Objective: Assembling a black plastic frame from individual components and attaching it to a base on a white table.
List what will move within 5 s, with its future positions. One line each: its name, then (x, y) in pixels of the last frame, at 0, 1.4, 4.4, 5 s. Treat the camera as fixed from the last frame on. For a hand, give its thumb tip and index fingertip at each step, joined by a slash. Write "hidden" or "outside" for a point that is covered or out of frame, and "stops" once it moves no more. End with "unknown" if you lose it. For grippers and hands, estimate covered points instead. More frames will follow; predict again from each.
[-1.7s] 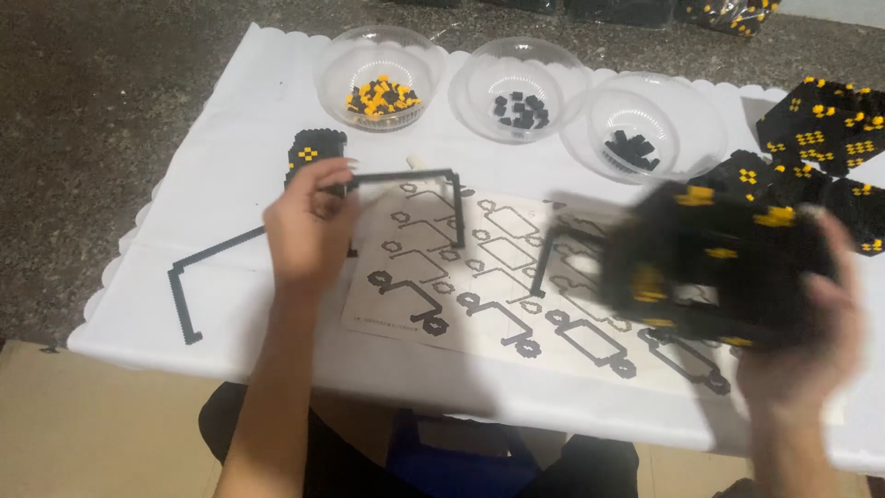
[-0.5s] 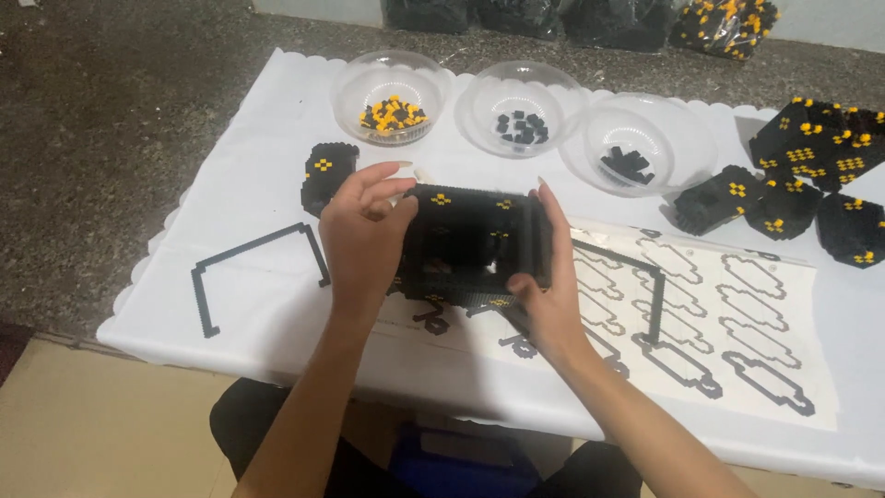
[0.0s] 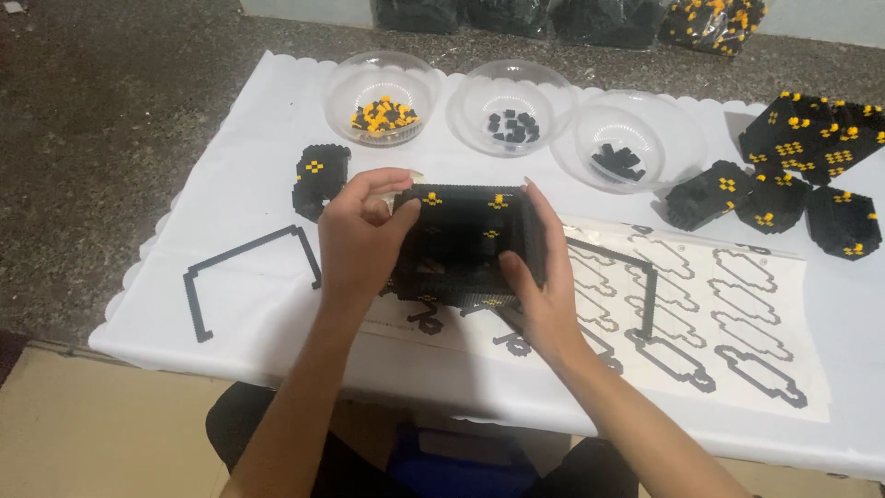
large hollow black brick box with yellow flowers: (463, 246) (465, 244) (732, 291) (732, 291)
small black U-shaped brick frame: (467, 190) (477, 173) (424, 299) (425, 294)
left hand: (407, 208)/(404, 179) (436, 187)/(423, 154) (390, 257)/(397, 242) (397, 253)/(407, 253)
right hand: (497, 251)/(528, 184) (505, 241)/(548, 166) (583, 363)/(570, 343) (460, 334)/(457, 317)

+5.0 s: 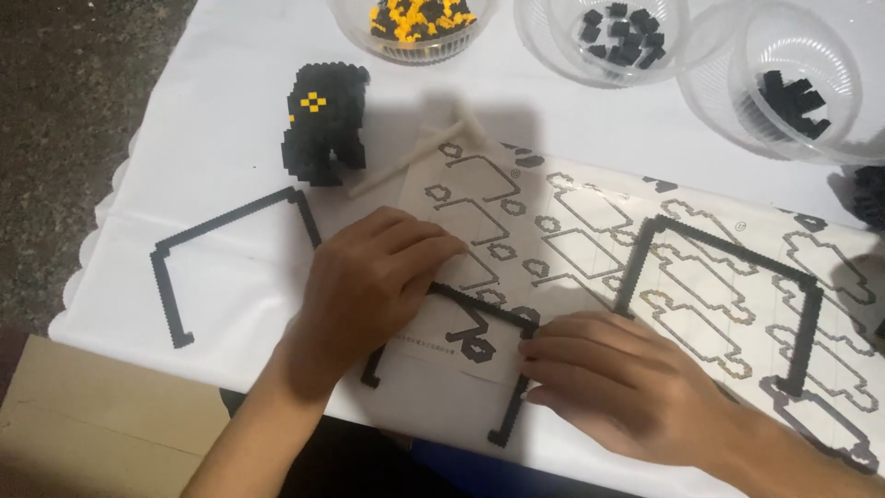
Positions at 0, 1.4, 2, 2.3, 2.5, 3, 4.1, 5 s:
large hollow black brick box with yellow flowers: outside outside outside outside outside outside outside (762, 356)
small black U-shaped brick frame: (477, 304) (479, 303) (568, 370) stops
wide black U-shaped brick frame: (228, 219) (284, 184) (206, 221) (599, 202) outside outside outside (853, 291)
left hand: (441, 249)/(457, 250) (284, 202)/(298, 195) (150, 270)/(160, 242) (515, 244)/(557, 213) outside outside outside (789, 276)/(817, 284)
right hand: (534, 400)/(529, 368) (548, 399)/(535, 366) (625, 406)/(622, 339) unknown

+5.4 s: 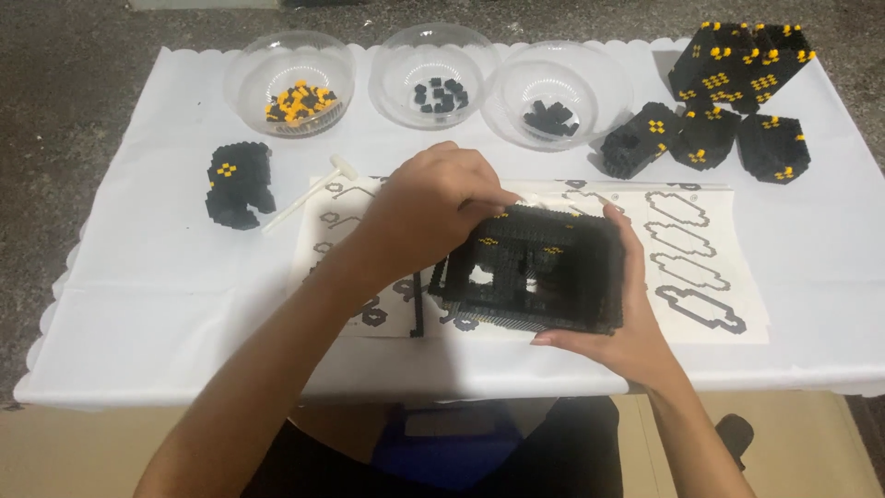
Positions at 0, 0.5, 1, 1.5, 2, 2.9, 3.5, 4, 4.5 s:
large hollow black brick box with yellow flowers: (528, 270) (532, 268) (531, 270) (541, 267) (536, 262) (535, 267) (531, 269) (530, 267) (626, 277)
wide black U-shaped brick frame: (542, 212) (547, 210) (544, 213) (547, 210) (540, 201) (533, 197) (511, 195) (427, 160) (535, 179)
left hand: (501, 200)/(512, 204) (503, 204)/(515, 205) (503, 206)/(512, 212) (504, 208)/(518, 204) (470, 190)/(488, 188) (462, 272)/(450, 189) (473, 278)/(429, 211) (332, 217)/(329, 176) (425, 223)/(427, 186)
right hand: (538, 339)/(607, 205) (538, 341)/(611, 205) (567, 372)/(626, 209) (578, 325)/(603, 214) (577, 329)/(607, 213) (605, 254)/(581, 220) (605, 256)/(591, 203) (540, 330)/(599, 233) (628, 343)/(709, 252)

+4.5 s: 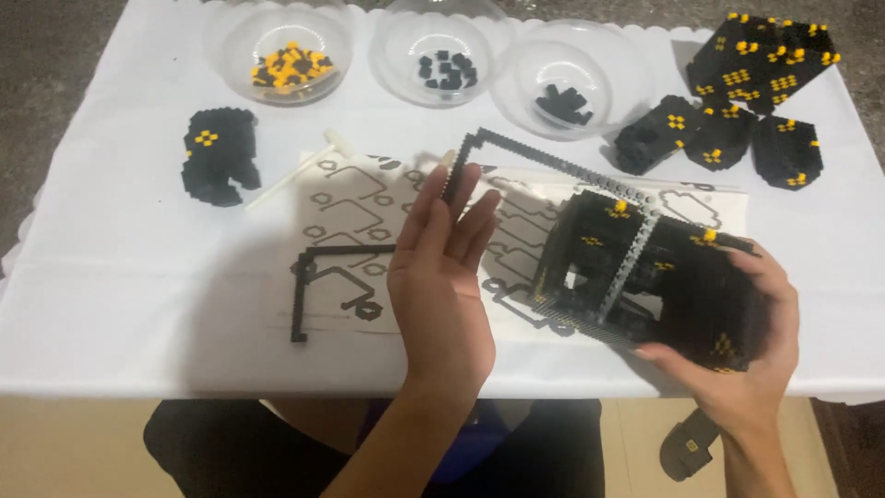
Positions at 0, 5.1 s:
small black U-shaped brick frame: (353, 250) (295, 271)
wide black U-shaped brick frame: (564, 167) (538, 214)
left hand: (437, 210)/(440, 168) (315, 223)/(343, 237)

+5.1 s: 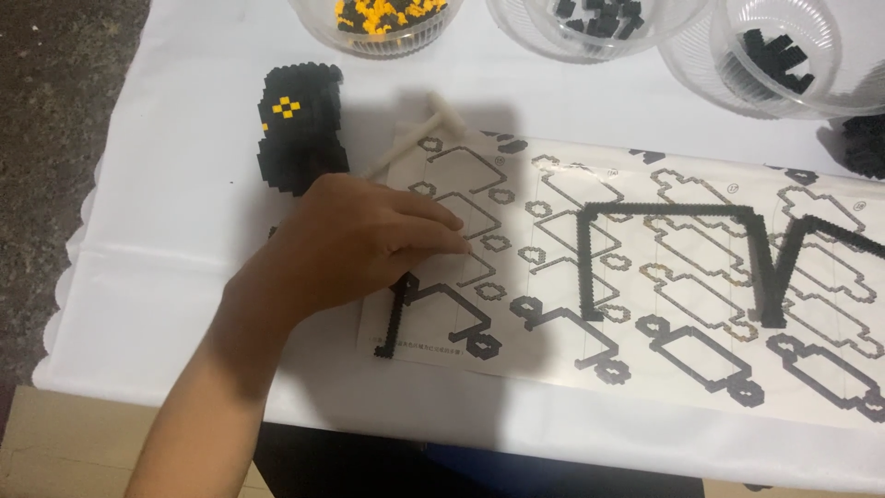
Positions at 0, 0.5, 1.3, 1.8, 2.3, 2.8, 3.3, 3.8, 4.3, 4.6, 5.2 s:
small black U-shaped brick frame: (397, 297) (403, 284) (359, 253) stops
wide black U-shaped brick frame: (846, 235) (846, 235) (846, 235) (856, 261) (874, 230) (863, 233) (819, 231) (790, 233) (765, 232) (763, 225) (811, 61)
left hand: (422, 233)/(458, 255) (441, 215)/(452, 218) (714, 277)/(754, 233) (798, 260)/(790, 233) (782, 252)/(824, 194) (815, 252)/(857, 219) (810, 254)/(824, 225) (798, 248)/(813, 225) (794, 254)/(815, 230) (790, 244)/(815, 224) (461, 128)/(457, 139)

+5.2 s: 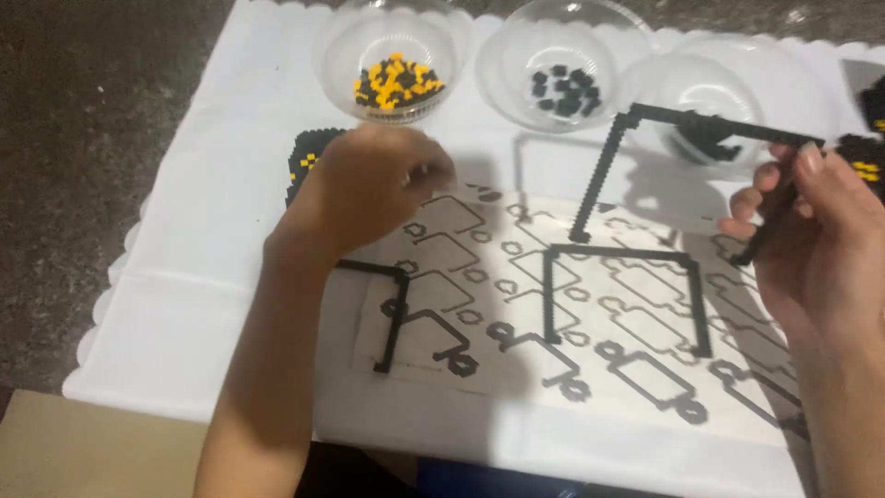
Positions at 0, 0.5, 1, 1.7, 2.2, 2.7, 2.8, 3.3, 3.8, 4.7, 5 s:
wide black U-shaped brick frame: (726, 126) (691, 166) (700, 174) (624, 198) (604, 209) (599, 209) (600, 206) (605, 203) (656, 179) (602, 205) (585, 217)
left hand: (449, 168)/(445, 176) (437, 211)/(442, 192) (441, 209)/(452, 195) (512, 174)/(518, 149) (523, 201)/(542, 161) (528, 211)/(548, 163) (526, 219)/(550, 163) (552, 221)/(556, 156) (436, 180)/(437, 183) (503, 160)/(508, 148) (545, 196)/(561, 185)
right hand: (808, 156)/(781, 162) (759, 186)/(732, 188) (766, 199)/(739, 196) (698, 212)/(683, 227) (683, 222)/(660, 237) (677, 223)/(661, 252) (680, 223)/(662, 245) (686, 221)/(663, 241) (730, 200)/(708, 205) (680, 223)/(666, 248) (660, 229)/(646, 267)

